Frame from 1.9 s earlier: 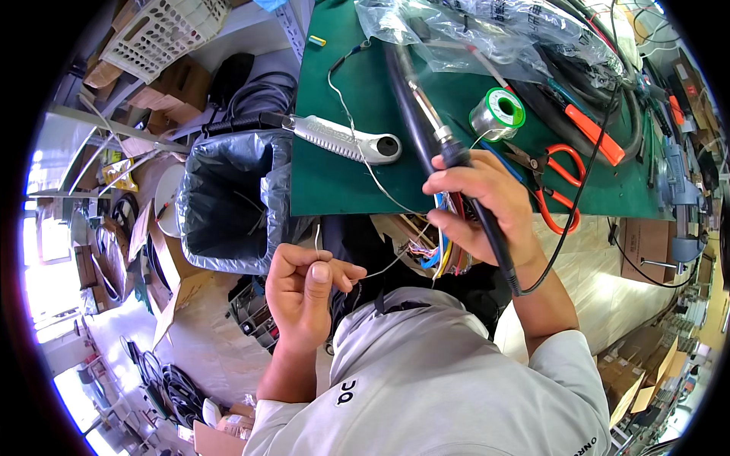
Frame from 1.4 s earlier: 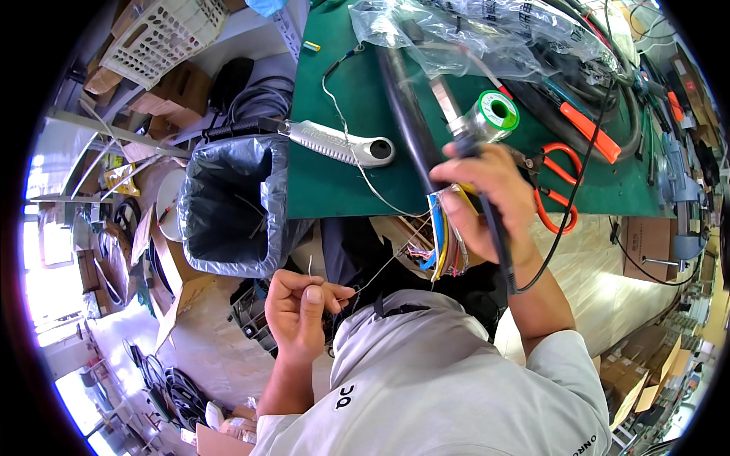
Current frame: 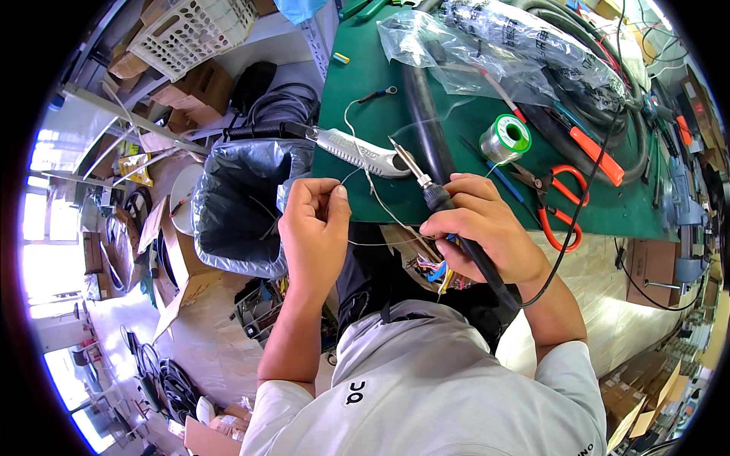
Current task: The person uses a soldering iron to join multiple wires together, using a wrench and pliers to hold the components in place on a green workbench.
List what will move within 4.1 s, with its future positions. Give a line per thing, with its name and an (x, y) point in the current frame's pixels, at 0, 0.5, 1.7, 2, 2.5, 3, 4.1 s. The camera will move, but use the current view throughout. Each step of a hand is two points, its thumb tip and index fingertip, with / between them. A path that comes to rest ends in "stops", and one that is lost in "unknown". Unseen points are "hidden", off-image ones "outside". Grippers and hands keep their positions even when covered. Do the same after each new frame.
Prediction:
black-handled soldering iron: (446, 210) (447, 207) (457, 205) (441, 186) (439, 201) (439, 199) (448, 190)
strand of solder wire: (364, 244) (366, 239) (374, 229) stops
thin silver wire with ring terminal: (364, 162) (369, 163) (378, 150) (375, 150) (383, 162) (376, 159) (380, 155)
left hand: (339, 189)/(334, 187) (348, 183)/(342, 183) (366, 170)/(361, 170) (352, 170)/(344, 169) (358, 174)/(353, 172) (356, 172)/(353, 171) (360, 172)/(359, 166)
right hand: (442, 242)/(427, 228) (445, 240)/(428, 224) (449, 244)/(437, 225) (421, 233)/(418, 197) (437, 234)/(419, 215) (436, 236)/(418, 213) (442, 224)/(427, 201)

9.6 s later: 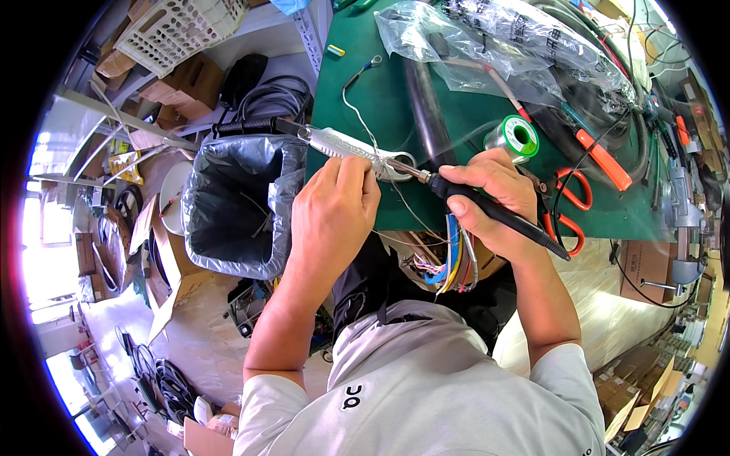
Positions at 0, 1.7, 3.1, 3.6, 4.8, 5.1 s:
strand of solder wire: (384, 236) (386, 236) (382, 236) (407, 260) (400, 286) (379, 289)
thin silver wire with ring terminal: (380, 158) (380, 158) (380, 158) (379, 157) (372, 173) (373, 167)
left hand: (365, 174)/(363, 170) (374, 174)/(364, 178) (363, 172)/(357, 169) (418, 193)/(384, 204) (399, 225)/(394, 250) (345, 233)/(372, 257)
right hand: (446, 203)/(445, 171) (454, 201)/(453, 173) (449, 204)/(448, 173) (461, 197)/(463, 165) (441, 212)/(439, 179) (444, 209)/(443, 175)

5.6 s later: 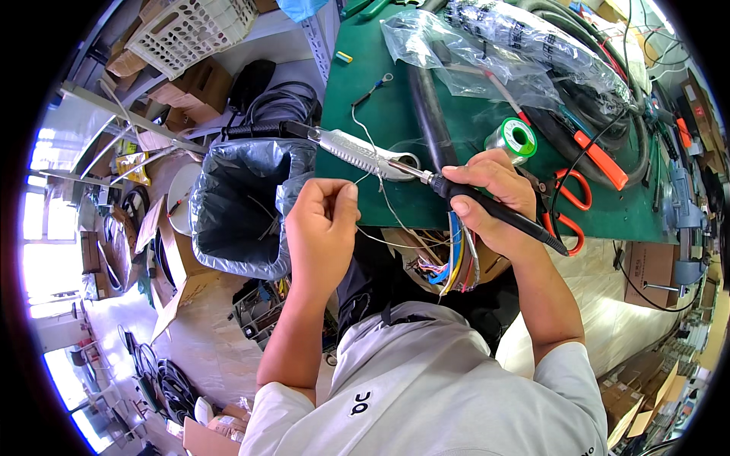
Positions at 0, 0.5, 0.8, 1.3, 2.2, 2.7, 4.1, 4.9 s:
strand of solder wire: (374, 238) (376, 234) (376, 233) (378, 233) (382, 235) (382, 235) (382, 234) (391, 286)
left hand: (352, 185)/(352, 192) (359, 179)/(352, 184) (360, 179)/(353, 184) (360, 177)/(354, 183) (367, 175)/(358, 182) (367, 177)/(356, 183) (366, 175)/(357, 180) (369, 256)/(356, 266)

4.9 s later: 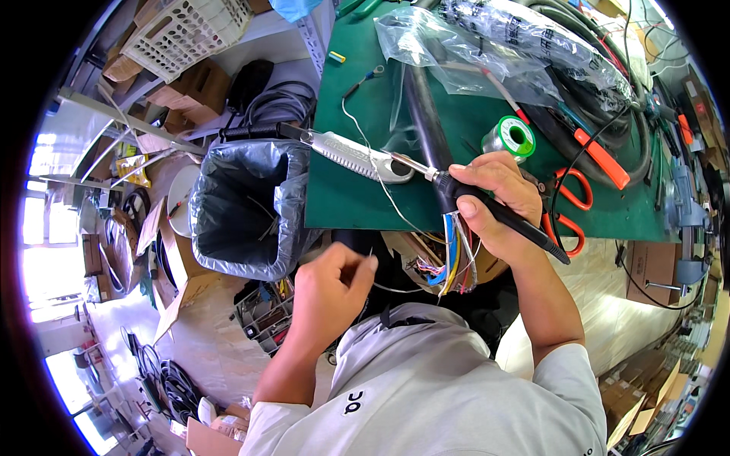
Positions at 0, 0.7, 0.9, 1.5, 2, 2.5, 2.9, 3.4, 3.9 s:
black-handled soldering iron: (468, 195) (476, 193) (480, 194) (545, 185) (526, 179) (547, 179) (549, 177) (525, 169) (504, 206)
strand of solder wire: (388, 288) (382, 278) (381, 275) (375, 264) stops
thin silver wire with ring terminal: (373, 164) (376, 169) (362, 166) (409, 172) (439, 151) (468, 150) (463, 147) (416, 154) (395, 159)
left hand: (365, 258)/(352, 268) (387, 194)/(400, 198) (374, 200)/(388, 202) (469, 216)/(475, 209) (482, 219)/(468, 182) (417, 153)/(417, 116) (408, 155)/(405, 144) (362, 158)/(357, 163) (349, 170)/(343, 179)
right hand: (454, 204)/(453, 170) (460, 201)/(461, 168) (469, 198)/(467, 167) (545, 206)/(544, 161) (488, 203)/(507, 161) (508, 197)/(527, 162) (511, 189)/(530, 153) (489, 184)/(502, 147) (508, 254)/(496, 178)

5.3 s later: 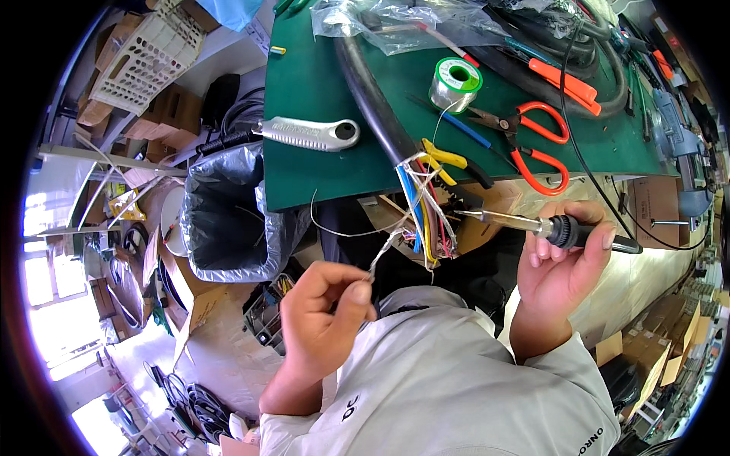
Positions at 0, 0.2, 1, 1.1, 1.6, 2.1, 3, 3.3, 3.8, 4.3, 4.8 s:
black-handled soldering iron: (552, 229) (558, 212) (564, 188) (564, 187) (554, 184) (550, 193) (550, 191) (549, 195) (544, 200) stops
thin silver wire with ring terminal: (388, 243) (411, 243) (442, 149) (448, 148) (448, 154) (447, 158) (444, 154) (441, 157) (445, 165) (448, 168) (438, 161)
left hand: (362, 282)/(362, 278) (402, 243)/(398, 238) (442, 209)/(437, 209) (444, 207)/(438, 210) (447, 212)/(436, 215) (443, 214)/(431, 217) (440, 211)/(424, 214) (425, 209)/(413, 215) (420, 207)/(410, 213) (419, 205)/(411, 213) (407, 204)/(399, 210)
right hand: (618, 234)/(570, 204) (620, 219)/(573, 195) (599, 194)/(571, 173) (600, 192)/(571, 173) (585, 184)/(559, 170) (583, 193)/(556, 177) (580, 190)/(555, 175) (579, 194)/(554, 179) (574, 202)/(552, 184) (571, 207)/(551, 189) (570, 209)/(550, 185)

